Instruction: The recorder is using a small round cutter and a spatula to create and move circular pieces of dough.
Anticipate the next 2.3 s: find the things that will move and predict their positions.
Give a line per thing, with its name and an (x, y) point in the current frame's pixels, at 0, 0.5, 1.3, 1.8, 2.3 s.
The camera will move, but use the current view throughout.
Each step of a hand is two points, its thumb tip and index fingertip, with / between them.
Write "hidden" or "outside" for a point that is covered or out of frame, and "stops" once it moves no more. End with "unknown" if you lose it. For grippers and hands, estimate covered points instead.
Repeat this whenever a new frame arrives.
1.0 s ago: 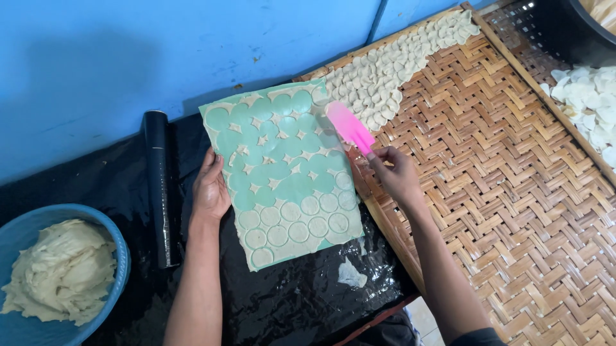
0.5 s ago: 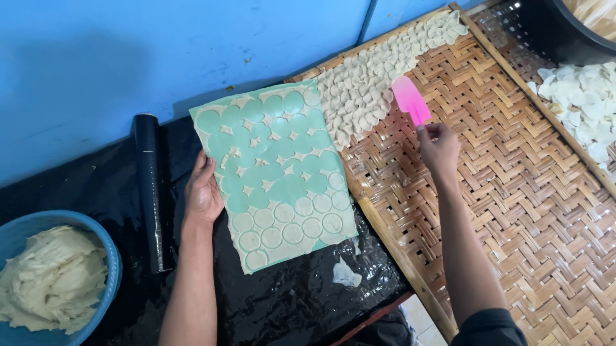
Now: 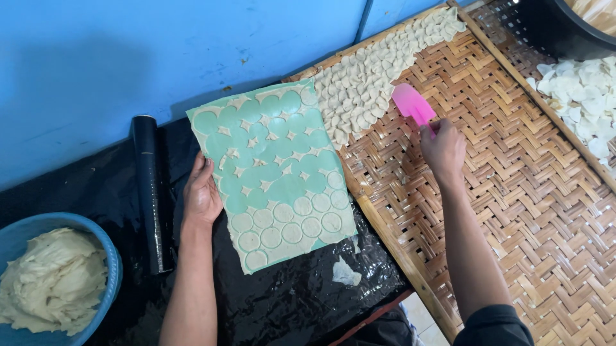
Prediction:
pink spatula: (415, 106) (362, 146) (333, 180) (331, 180) (341, 170)
green plastic sheet with cut dough: (273, 174) (266, 170) (232, 171) stops
round dough piece: (335, 180) (330, 173) (298, 171) (298, 169) (315, 156)
left hand: (210, 160)/(213, 143) (204, 158)/(208, 141) (167, 161)/(168, 146) stops
right hand: (423, 128)/(432, 129) (384, 171)/(389, 173) (353, 200)/(363, 199) (347, 201)/(357, 200) (364, 197)/(365, 196)

